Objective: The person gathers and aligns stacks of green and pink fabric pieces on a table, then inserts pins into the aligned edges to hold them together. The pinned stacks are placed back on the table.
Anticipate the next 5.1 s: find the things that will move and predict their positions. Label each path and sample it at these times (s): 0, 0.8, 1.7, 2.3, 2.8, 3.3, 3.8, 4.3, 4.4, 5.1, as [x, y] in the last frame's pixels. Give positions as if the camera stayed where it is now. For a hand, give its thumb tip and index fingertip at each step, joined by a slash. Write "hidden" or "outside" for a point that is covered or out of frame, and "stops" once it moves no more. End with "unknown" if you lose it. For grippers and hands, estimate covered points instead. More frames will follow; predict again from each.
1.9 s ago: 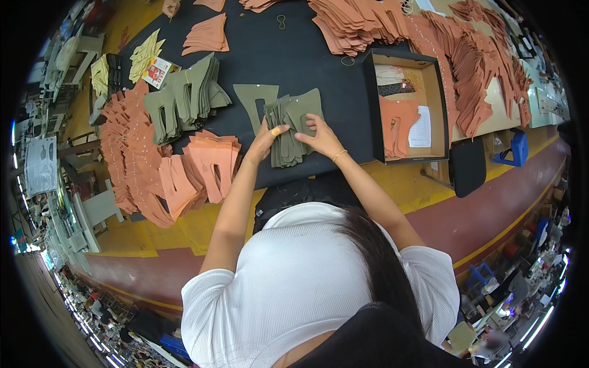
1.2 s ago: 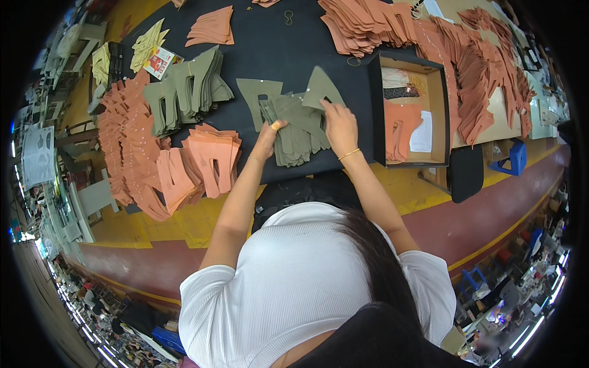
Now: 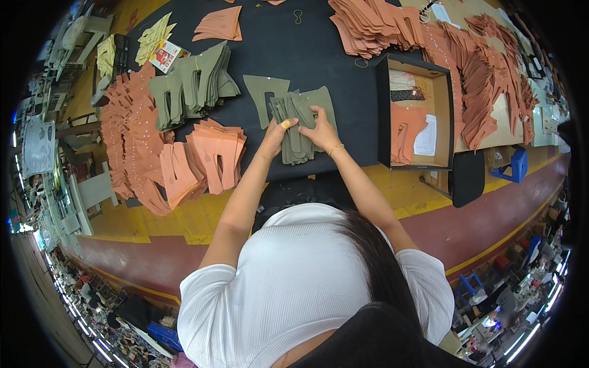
stack of green fabric pieces: [300, 121] [300, 124] [319, 120] [330, 119] [317, 121] [314, 123] [313, 120] [304, 120] [305, 120] [312, 123]
left hand: [295, 118]/[294, 112] [295, 119]/[293, 110] [321, 122]/[303, 107] [334, 126]/[312, 104] [321, 124]/[303, 105] [322, 130]/[305, 105] [322, 127]/[294, 102] [291, 122]/[293, 118] [294, 122]/[296, 119] [318, 136]/[302, 109]
right hand: [300, 130]/[313, 110] [307, 131]/[317, 116] [311, 132]/[322, 121] [320, 134]/[329, 117] [310, 133]/[321, 117] [309, 137]/[321, 121] [313, 131]/[321, 118] [320, 127]/[317, 116] [317, 126]/[315, 115] [307, 145]/[319, 130]

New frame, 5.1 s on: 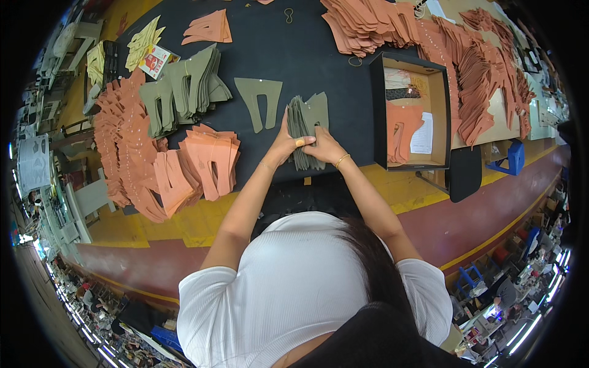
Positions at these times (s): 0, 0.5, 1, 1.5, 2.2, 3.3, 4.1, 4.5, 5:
stack of green fabric pieces: [306, 125] [301, 120] [304, 142] [245, 131] [273, 125] [289, 128] [285, 119] [287, 117] [274, 126]
single green fabric piece: [259, 90] [259, 90] [259, 90] [253, 91] [421, 119] [402, 118] stops
rubber band: [355, 62] [355, 62] [355, 62] [355, 62] [355, 62] [355, 62] [354, 61] [343, 67] [305, 118]
left hand: [313, 138]/[296, 111] [308, 130]/[304, 117] [295, 152]/[311, 119] [243, 157]/[242, 125] [259, 138]/[278, 128] [167, 99]/[195, 86] [279, 116]/[271, 119] [279, 119]/[276, 120] [254, 139]/[279, 124]
right hand: [302, 148]/[314, 132] [299, 148]/[311, 126] [319, 144]/[298, 102] [268, 99]/[277, 77] [432, 112]/[429, 108] [313, 131]/[304, 105] [345, 72]/[349, 66] [345, 68]/[348, 69] [308, 126]/[314, 113]

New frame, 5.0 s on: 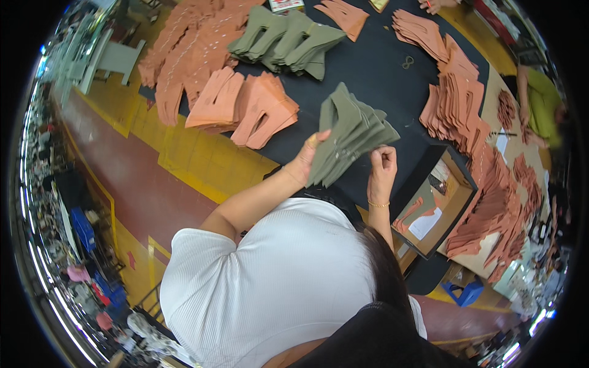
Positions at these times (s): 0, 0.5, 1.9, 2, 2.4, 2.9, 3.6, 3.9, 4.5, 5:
stack of green fabric pieces: [348, 132] [335, 141] [265, 75] [266, 63] [328, 91] [302, 73] [280, 70] [274, 55] [302, 78] [308, 35]
rubber band: [381, 147] [359, 188] [332, 90] [335, 88] [376, 87] [364, 60] [297, 76] [281, 81] [305, 80] [300, 39]
left hand: [327, 128]/[350, 133] [327, 147]/[340, 126] [279, 91]/[286, 79] [295, 94]/[289, 79] [305, 106]/[298, 69] [264, 76]/[280, 70] [257, 97]/[266, 56] [271, 71]/[273, 55] [293, 89]/[294, 76] [304, 29]/[291, 27]
right hand: [371, 153]/[379, 147] [371, 192]/[411, 146] [417, 123]/[388, 87] [406, 110]/[383, 82] [330, 103]/[399, 70] [379, 94]/[361, 44] [356, 99]/[338, 82] [298, 121]/[293, 118] [323, 90]/[322, 84] [318, 56]/[314, 55]

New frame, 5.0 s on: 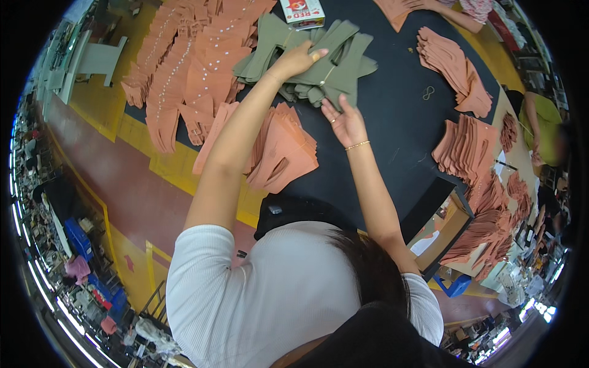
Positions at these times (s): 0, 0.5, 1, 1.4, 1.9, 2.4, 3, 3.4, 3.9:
stack of pink fabric pieces: [283, 150] [283, 150] [283, 147] [284, 150] [338, 178] [342, 169] [315, 138] [329, 148] [354, 164]
rubber band: hidden hidden [302, 140] [302, 140] [375, 179] [375, 170] [337, 196] [409, 169] [413, 171]
left hand: [329, 55]/[309, 44] [281, 103]/[278, 92] [302, 191]/[283, 156] [305, 194]/[287, 158] [288, 138]/[325, 134] [347, 199]/[347, 172] [304, 161]/[310, 131] [345, 155]/[336, 138] [369, 178]/[363, 145]
right hand: [345, 92]/[338, 86] [296, 151]/[311, 133] [291, 163]/[305, 146] [293, 165]/[298, 153] [362, 202]/[358, 170] [382, 186]/[387, 186] [353, 192]/[354, 197] [404, 177]/[422, 171] [361, 172]/[379, 157]

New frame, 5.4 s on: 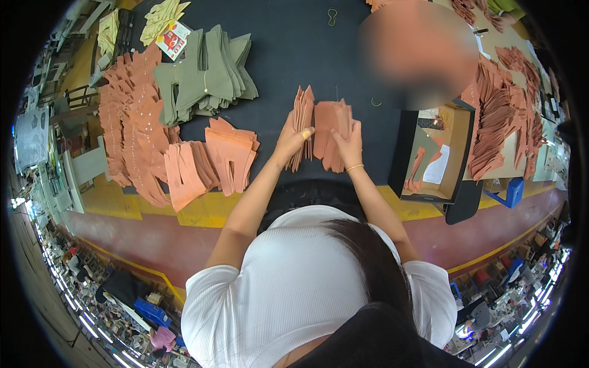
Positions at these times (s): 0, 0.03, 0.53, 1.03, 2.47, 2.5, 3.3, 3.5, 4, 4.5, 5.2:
stack of pink fabric pieces: [302, 124] [302, 123] [302, 116] [307, 107] [299, 101] [299, 101] [298, 104] [297, 105] [296, 104] [295, 105] [305, 92]
stack of pink fabric pieces: [332, 132] [337, 130] [365, 123] stops
left hand: [311, 127]/[307, 114] [310, 126]/[309, 117] [294, 120]/[295, 106] [300, 119]/[287, 94] [288, 116]/[279, 101] [287, 118]/[278, 103] [285, 128]/[270, 111] [285, 130]/[270, 113] [282, 130]/[268, 113] [281, 135]/[267, 117] [293, 119]/[278, 100]
right hand: [333, 130]/[343, 121] [336, 128]/[344, 119] [334, 110]/[342, 95] [300, 99]/[301, 90] [302, 89]/[301, 87] [307, 85]/[304, 86] [322, 85]/[323, 86] [318, 89]/[319, 89] [317, 92]/[318, 91] [317, 92]/[318, 92] [328, 74]/[330, 74]

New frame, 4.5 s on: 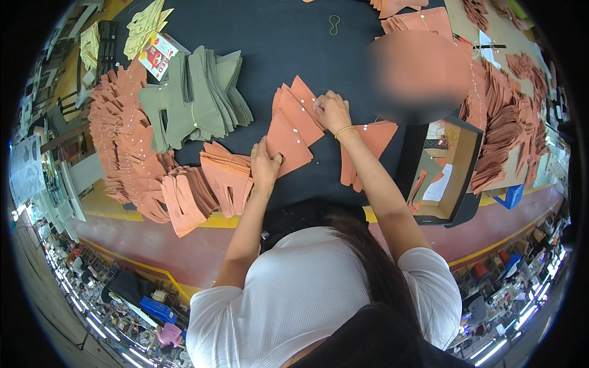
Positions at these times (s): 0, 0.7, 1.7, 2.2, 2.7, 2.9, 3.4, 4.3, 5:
stack of pink fabric pieces: [294, 123] [304, 110] [301, 112] [300, 112] [301, 112] [301, 112] [304, 109] [301, 110] [300, 112]
left hand: [279, 155]/[264, 136] [291, 139]/[275, 118] [287, 145]/[273, 124] [286, 145]/[273, 124] unknown
right hand: [317, 108]/[318, 108] [329, 89]/[331, 88] [318, 98]/[321, 97] [323, 95]/[320, 101] [317, 94]/[315, 101] [314, 92]/[314, 100] [321, 88]/[321, 95] [320, 94]/[324, 93] [322, 94]/[319, 93]

